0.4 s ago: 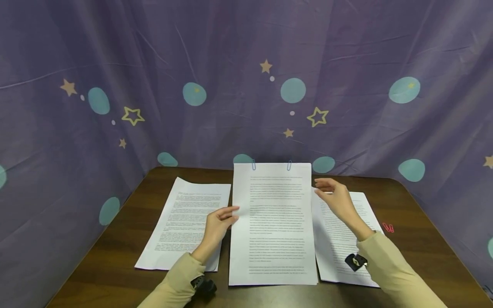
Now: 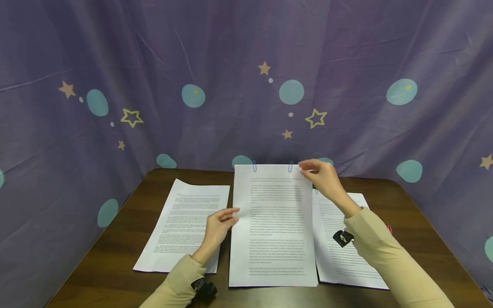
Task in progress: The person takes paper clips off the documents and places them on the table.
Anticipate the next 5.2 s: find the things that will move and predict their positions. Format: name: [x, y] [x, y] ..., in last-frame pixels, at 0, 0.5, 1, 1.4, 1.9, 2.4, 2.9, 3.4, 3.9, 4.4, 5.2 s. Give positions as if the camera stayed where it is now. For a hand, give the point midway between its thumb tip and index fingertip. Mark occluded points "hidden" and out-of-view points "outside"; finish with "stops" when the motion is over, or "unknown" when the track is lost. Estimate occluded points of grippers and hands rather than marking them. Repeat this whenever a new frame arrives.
blue paper clip: [290, 168] [291, 169] [292, 170] [293, 170] [300, 166] [317, 173] [335, 185] [361, 203] [382, 223] [388, 234] [394, 239]
right hand: [295, 168] [288, 163] [289, 164] [290, 164] [298, 161] [315, 166] [334, 180] [360, 197] [378, 216] [384, 231] [389, 235]

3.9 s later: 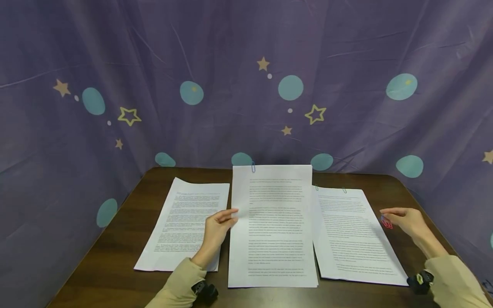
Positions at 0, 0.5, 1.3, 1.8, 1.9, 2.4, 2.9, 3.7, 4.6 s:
blue paper clip: [383, 218] [389, 229] [395, 234] stops
right hand: [377, 212] [384, 226] [389, 231] [383, 225] [380, 222] [354, 204] [328, 192] [286, 177] [257, 166]

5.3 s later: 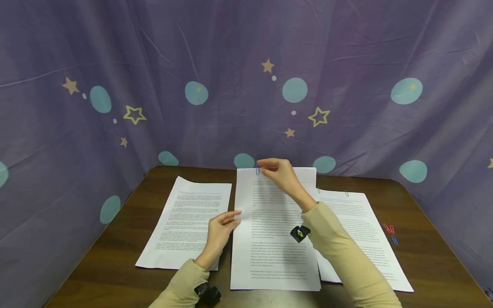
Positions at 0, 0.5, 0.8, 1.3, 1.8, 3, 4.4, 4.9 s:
blue paper clip: [258, 171] [259, 173] [260, 174] [260, 175] [265, 172] [293, 179] [342, 199] [359, 211]
right hand: [254, 166] [253, 168] [254, 169] [255, 169] [261, 167] [290, 174] [338, 193] [354, 205]

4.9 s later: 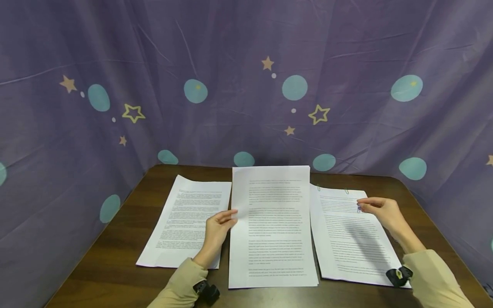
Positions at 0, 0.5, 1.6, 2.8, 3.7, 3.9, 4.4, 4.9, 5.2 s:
blue paper clip: [359, 209] [377, 220] [389, 233] hidden [391, 241] stops
right hand: [354, 203] [371, 215] [383, 228] [369, 220] [321, 213] [309, 213] [301, 214] [296, 215] [294, 217]

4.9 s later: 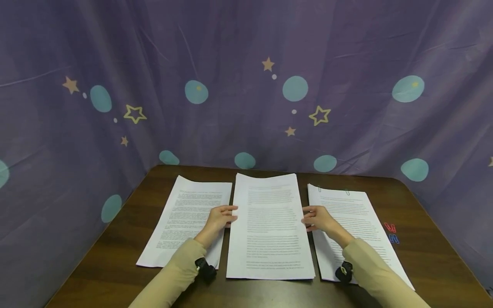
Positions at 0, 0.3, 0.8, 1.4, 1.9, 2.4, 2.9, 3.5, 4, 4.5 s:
left hand: [231, 213] [230, 214] [228, 214] [235, 206] [264, 209] [288, 216] [304, 220] stops
right hand: [296, 215] [295, 217] [292, 217] [305, 215] [334, 216] [357, 222] [367, 224] stops

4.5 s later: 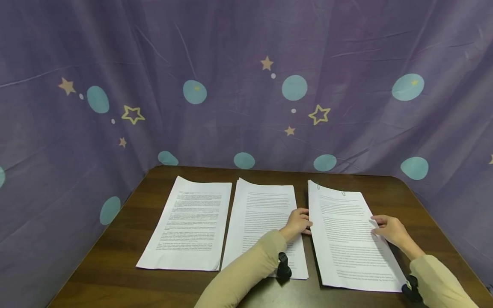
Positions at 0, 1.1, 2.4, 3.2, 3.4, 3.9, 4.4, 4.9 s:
printed paper document: [350, 237] [331, 228] [290, 229] [276, 224] [276, 224] [278, 224] [279, 225] [281, 228]
green paper clip: [343, 193] [334, 178] [300, 175] [288, 168] [287, 168] [290, 168] [292, 168] [295, 170]
left hand: [306, 217] [285, 215] [247, 213] [234, 210] [233, 210] [235, 211] stops
right hand: [368, 226] [356, 216] [319, 212] [308, 200] [306, 191] [296, 171] [290, 165] [291, 166]

